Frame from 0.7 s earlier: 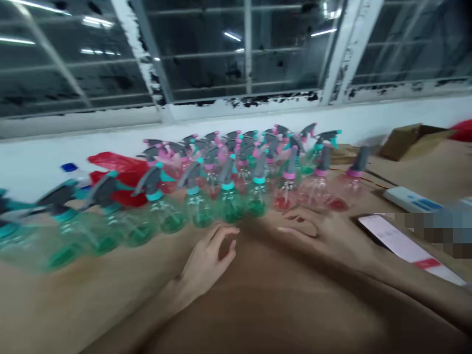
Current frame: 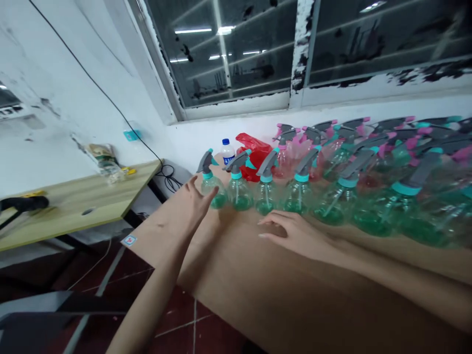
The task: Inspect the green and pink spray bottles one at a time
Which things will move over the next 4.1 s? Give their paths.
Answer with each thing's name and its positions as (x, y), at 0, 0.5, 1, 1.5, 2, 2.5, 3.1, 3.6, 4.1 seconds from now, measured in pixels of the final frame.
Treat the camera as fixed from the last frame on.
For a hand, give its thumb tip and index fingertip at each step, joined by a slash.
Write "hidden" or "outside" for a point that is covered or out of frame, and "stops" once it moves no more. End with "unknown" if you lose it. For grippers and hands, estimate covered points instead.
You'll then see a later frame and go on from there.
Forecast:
green spray bottle: (212, 186) (205, 203) (276, 234) (416, 254) outside outside outside outside outside
left hand: (208, 182)/(199, 176) (213, 202)/(203, 195) (291, 254)/(268, 220) outside/(462, 208) outside outside outside outside outside
right hand: (264, 236)/(260, 228) (232, 235)/(233, 216) (278, 267)/(278, 216) (394, 299)/(385, 229) (467, 324)/(440, 243) (463, 311)/(432, 250) (464, 311)/(435, 252) (462, 311)/(436, 251) (462, 307)/(433, 252)

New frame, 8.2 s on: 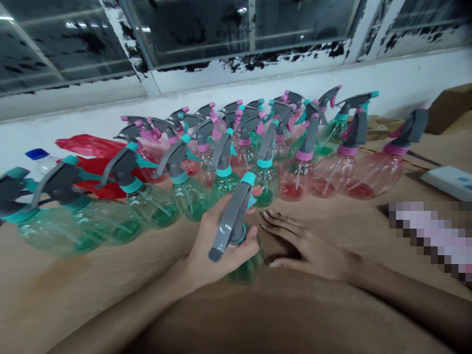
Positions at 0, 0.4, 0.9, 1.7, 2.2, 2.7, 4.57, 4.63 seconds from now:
green spray bottle: (240, 243) (241, 243) (240, 243) (240, 244) (240, 244) (240, 245) (127, 311) (98, 317)
left hand: (252, 231)/(262, 194) (251, 235)/(269, 191) (251, 234)/(268, 204) (257, 231)/(263, 199) (259, 232)/(265, 200) (256, 229)/(262, 210) (124, 321)/(136, 269) (90, 329)/(101, 276)

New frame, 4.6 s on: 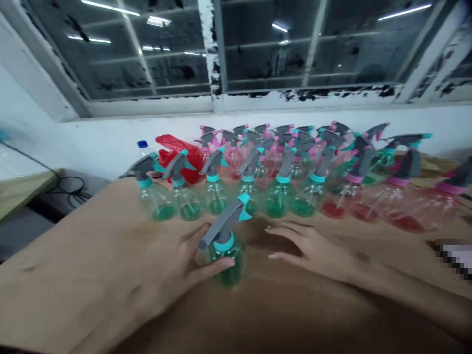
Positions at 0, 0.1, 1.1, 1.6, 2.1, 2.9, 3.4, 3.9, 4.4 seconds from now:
green spray bottle: (226, 252) (204, 252) (119, 203) (122, 204) (122, 196) stops
green spray bottle: (153, 194) (153, 194) (153, 194) (152, 202) (153, 205) (205, 267) (301, 245) (293, 232) (289, 226)
left hand: (228, 256)/(228, 228) (203, 257)/(202, 228) (114, 196)/(123, 188) (118, 198)/(124, 190) (93, 215)/(79, 200) (226, 239)/(226, 216) (319, 222)/(323, 202) (298, 216)/(311, 202) (294, 213)/(308, 198)
right hand: (274, 255)/(267, 231) (258, 253)/(253, 232) (140, 215)/(161, 183) (145, 212)/(159, 188) (146, 217)/(158, 197) (217, 293)/(207, 249) (313, 269)/(300, 226) (319, 258)/(308, 228) (320, 259)/(309, 231)

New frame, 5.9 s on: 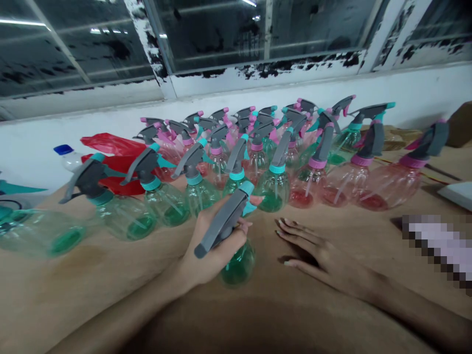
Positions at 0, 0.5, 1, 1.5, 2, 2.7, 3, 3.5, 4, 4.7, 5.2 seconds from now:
left hand: (245, 226)/(254, 223) (247, 227)/(256, 224) (246, 224)/(255, 221) (245, 222)/(254, 218) (246, 222)/(255, 216) (244, 219)/(247, 226) (243, 218)/(247, 226) (244, 219)/(248, 226) (245, 219)/(248, 225) (245, 224)/(252, 220) (243, 220)/(244, 231)

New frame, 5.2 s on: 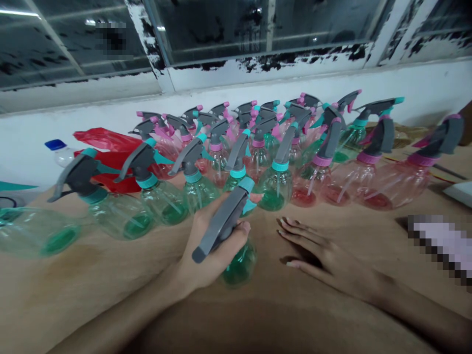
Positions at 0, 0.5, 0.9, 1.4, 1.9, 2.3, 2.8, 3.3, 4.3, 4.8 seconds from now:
left hand: (245, 221)/(246, 232) (248, 222)/(251, 232) (248, 222)/(256, 216) (248, 221)/(257, 210) (247, 220)/(252, 223) (247, 221)/(256, 216) (241, 229)/(256, 221) (247, 222)/(255, 208) (246, 220)/(254, 195) (246, 221)/(256, 197)

